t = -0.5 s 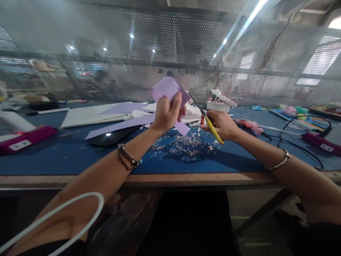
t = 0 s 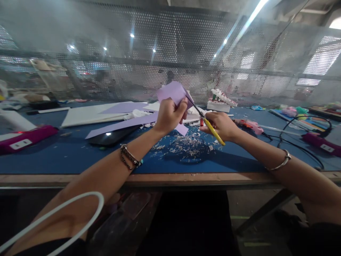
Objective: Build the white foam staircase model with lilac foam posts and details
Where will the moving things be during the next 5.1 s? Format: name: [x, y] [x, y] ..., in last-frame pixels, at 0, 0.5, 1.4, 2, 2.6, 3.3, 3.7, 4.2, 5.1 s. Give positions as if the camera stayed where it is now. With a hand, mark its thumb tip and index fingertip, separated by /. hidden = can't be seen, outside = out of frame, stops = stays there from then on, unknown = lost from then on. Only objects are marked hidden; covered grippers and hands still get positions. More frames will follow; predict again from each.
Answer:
short lilac foam strip: [173, 92] [175, 92] [174, 92] [178, 96] [182, 93] [184, 95] [179, 97] [178, 89] [181, 91]
left hand: [187, 100]/[184, 119] [187, 100]/[184, 118] [186, 99]/[184, 116] [175, 85]/[175, 104] [185, 92]/[182, 114] [183, 92]/[182, 112] [174, 84]/[176, 96] [181, 90]/[177, 93] [187, 94]/[182, 92]
right hand: [197, 129]/[210, 127] [200, 125]/[210, 130] [199, 122]/[212, 129] [198, 125]/[209, 130] [199, 127]/[207, 129] [200, 120]/[211, 130] [199, 123]/[208, 130] [198, 128]/[205, 129] [203, 118]/[211, 130]

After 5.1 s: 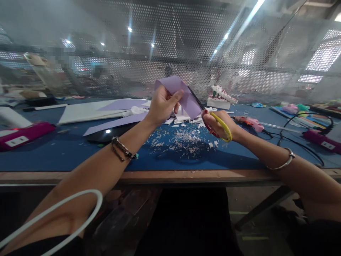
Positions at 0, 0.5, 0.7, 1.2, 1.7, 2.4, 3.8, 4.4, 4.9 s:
short lilac foam strip: [180, 87] [182, 88] [183, 89] [178, 84] [180, 86] [184, 91] [186, 94] [185, 95] [187, 96]
left hand: [186, 90]/[181, 88] [182, 87]/[178, 100] [184, 89]/[178, 101] [181, 84]/[174, 97] [182, 88]/[174, 99] [187, 91]/[179, 101] [191, 95]/[183, 107] [184, 88]/[179, 107] [189, 93]/[183, 116]
right hand: [202, 114]/[211, 127] [200, 116]/[210, 127] [198, 123]/[206, 127] [199, 123]/[207, 125] [199, 120]/[210, 125] [202, 115]/[212, 127] [201, 115]/[210, 127] [198, 121]/[208, 127] [199, 119]/[208, 126]

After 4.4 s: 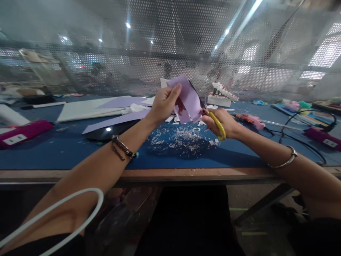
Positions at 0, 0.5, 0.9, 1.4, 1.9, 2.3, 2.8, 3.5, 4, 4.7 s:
short lilac foam strip: [185, 91] [188, 93] [188, 93] [189, 93] [189, 93] [189, 93] [192, 101] [195, 102] [189, 83] [184, 86]
yellow and red handled scissors: [208, 112] [209, 112] [209, 110] [210, 111] [210, 111] [209, 111] [208, 110] [211, 106] [212, 102] [210, 134]
left hand: [184, 84]/[179, 104] [189, 90]/[184, 114] [189, 90]/[184, 113] [189, 90]/[184, 114] [189, 88]/[183, 113] [189, 89]/[183, 113] [194, 98]/[186, 118] [199, 112]/[191, 125] [184, 91]/[189, 95] [184, 83]/[180, 91]
right hand: [199, 118]/[208, 124] [200, 117]/[209, 124] [201, 112]/[211, 124] [200, 112]/[211, 125] [199, 111]/[211, 125] [199, 115]/[209, 125] [200, 115]/[209, 125] [206, 106]/[211, 123] [207, 102]/[209, 117] [200, 119]/[200, 116]

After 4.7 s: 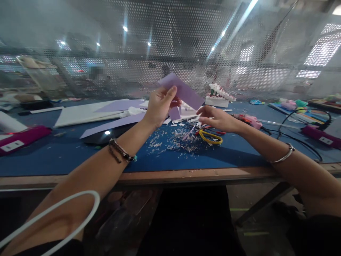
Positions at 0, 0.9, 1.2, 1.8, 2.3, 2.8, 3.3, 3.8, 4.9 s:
short lilac foam strip: [180, 89] [188, 115] [191, 120] [186, 128] stops
left hand: [180, 86]/[176, 94] [200, 115]/[200, 110] [201, 115]/[199, 119] [201, 114]/[199, 117] [200, 115]/[198, 111] [199, 115]/[197, 113] [199, 116]/[198, 112] [201, 117]/[198, 113] [199, 115]/[199, 114]
right hand: [197, 121]/[197, 117] [203, 120]/[206, 117] [204, 119]/[207, 118] [197, 122]/[203, 117] [197, 117]/[198, 116] [200, 115]/[198, 118] [200, 116]/[197, 118] [198, 119]/[199, 120] [199, 117]/[198, 122]

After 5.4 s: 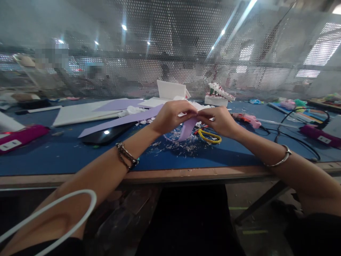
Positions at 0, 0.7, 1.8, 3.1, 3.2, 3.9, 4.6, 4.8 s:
short lilac foam strip: [187, 129] [191, 127] [193, 128] [192, 128] [191, 128] [192, 133] stops

